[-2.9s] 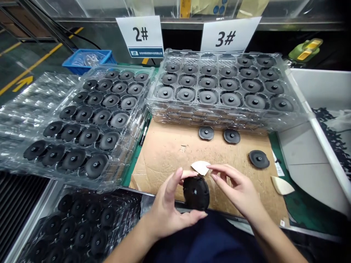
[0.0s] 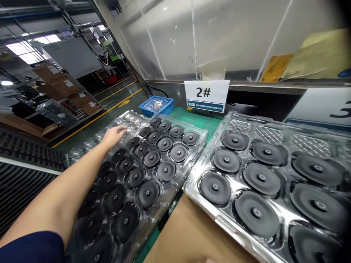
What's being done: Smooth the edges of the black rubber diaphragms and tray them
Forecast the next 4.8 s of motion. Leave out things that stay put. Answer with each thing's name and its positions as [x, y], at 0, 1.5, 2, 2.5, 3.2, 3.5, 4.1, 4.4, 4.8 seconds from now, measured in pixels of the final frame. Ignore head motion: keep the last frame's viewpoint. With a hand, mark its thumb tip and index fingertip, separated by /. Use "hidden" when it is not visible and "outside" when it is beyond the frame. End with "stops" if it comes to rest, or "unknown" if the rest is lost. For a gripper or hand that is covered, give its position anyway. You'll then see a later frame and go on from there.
clear plastic tray: [104, 139] [106, 141] [103, 141] [102, 143] [105, 139] [103, 153] [118, 186] [121, 182] [123, 192]
left hand: [128, 133]/[127, 130] [70, 193]/[76, 184] [60, 189]/[68, 180] [59, 183]/[66, 175] [43, 167]/[45, 164] [45, 214]/[45, 219] outside outside outside

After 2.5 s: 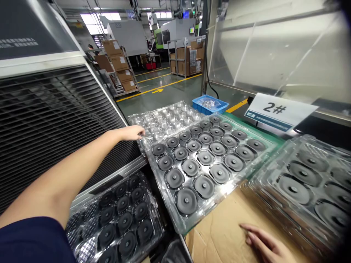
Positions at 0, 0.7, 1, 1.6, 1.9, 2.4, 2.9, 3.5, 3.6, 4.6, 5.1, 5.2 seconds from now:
clear plastic tray: [167, 121] [177, 119] [195, 131] [207, 159] [211, 156] [209, 160] [209, 159] [206, 157] stops
left hand: [144, 139]/[146, 136] [150, 125]/[148, 123] [176, 156]/[170, 159] [200, 222]/[193, 214] [205, 222]/[195, 214] [203, 231]/[199, 202] [195, 229]/[198, 208] [196, 229]/[194, 204] [198, 229]/[195, 205] outside outside outside

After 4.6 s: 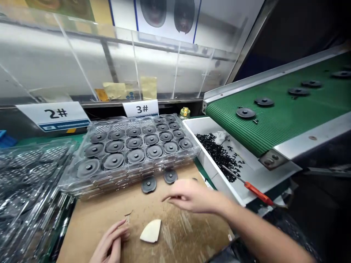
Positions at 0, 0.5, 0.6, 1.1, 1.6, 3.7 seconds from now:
white wedge-shaped sponge: [151, 232] [151, 232] [151, 232] [151, 232] [151, 232] [141, 231]
black rubber diaphragm: [246, 113] [242, 114] [240, 106] outside outside hidden
left hand: [122, 236]/[128, 231] [124, 232]/[129, 228] [125, 234]/[130, 231] outside/[148, 233] outside/[107, 258] unknown
right hand: [170, 199]/[162, 199] [236, 109]/[246, 94] [233, 112]/[243, 91] outside/[144, 234] [159, 258]/[148, 240] [153, 238]/[138, 240]

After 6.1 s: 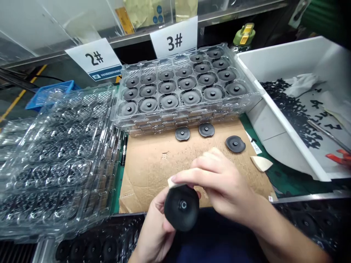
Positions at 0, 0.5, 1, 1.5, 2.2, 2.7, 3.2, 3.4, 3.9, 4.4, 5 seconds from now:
white wedge-shaped sponge: [175, 182] [156, 207] [199, 174] [144, 189] [188, 186] [175, 188] [211, 188] [176, 186] [205, 192] [164, 221] [181, 188]
black rubber diaphragm: hidden [172, 187] [168, 197] [168, 181] [163, 205] [166, 193] [161, 193] [168, 192] [168, 194] [168, 204] [171, 209]
right hand: [183, 205]/[164, 205] [182, 204]/[159, 204] [201, 180]/[192, 170] [170, 215]/[151, 199] [197, 186]/[187, 179] [188, 203]/[169, 189] [211, 190]/[201, 174] [196, 202]/[179, 183] [208, 207]/[194, 183] [190, 230]/[164, 217] [198, 188]/[188, 181]

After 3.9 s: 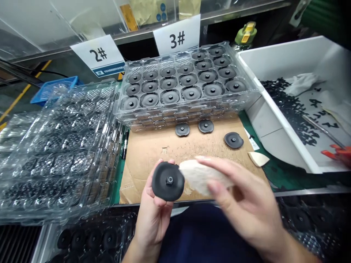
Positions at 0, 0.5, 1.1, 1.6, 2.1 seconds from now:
white wedge-shaped sponge: [202, 176] [163, 200] [180, 175] [188, 164] [178, 174]
black rubber diaphragm: [168, 181] [167, 189] [170, 194] [169, 194] [159, 212]
left hand: [168, 190]/[162, 165] [162, 194]/[167, 168] [155, 204]/[169, 174] [157, 200]/[170, 173] [151, 234]/[143, 186]
right hand: [204, 190]/[192, 168] [186, 209]/[163, 196] [196, 181]/[187, 174] [189, 165]/[179, 161] [192, 170]/[184, 166]

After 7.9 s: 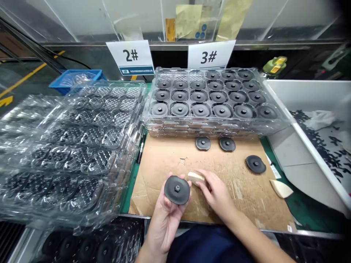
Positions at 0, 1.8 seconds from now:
white wedge-shaped sponge: [196, 177] [249, 243]
left hand: [166, 196]/[170, 176] [237, 209]/[242, 211]
right hand: [200, 183]/[193, 176] [285, 240]/[263, 251]

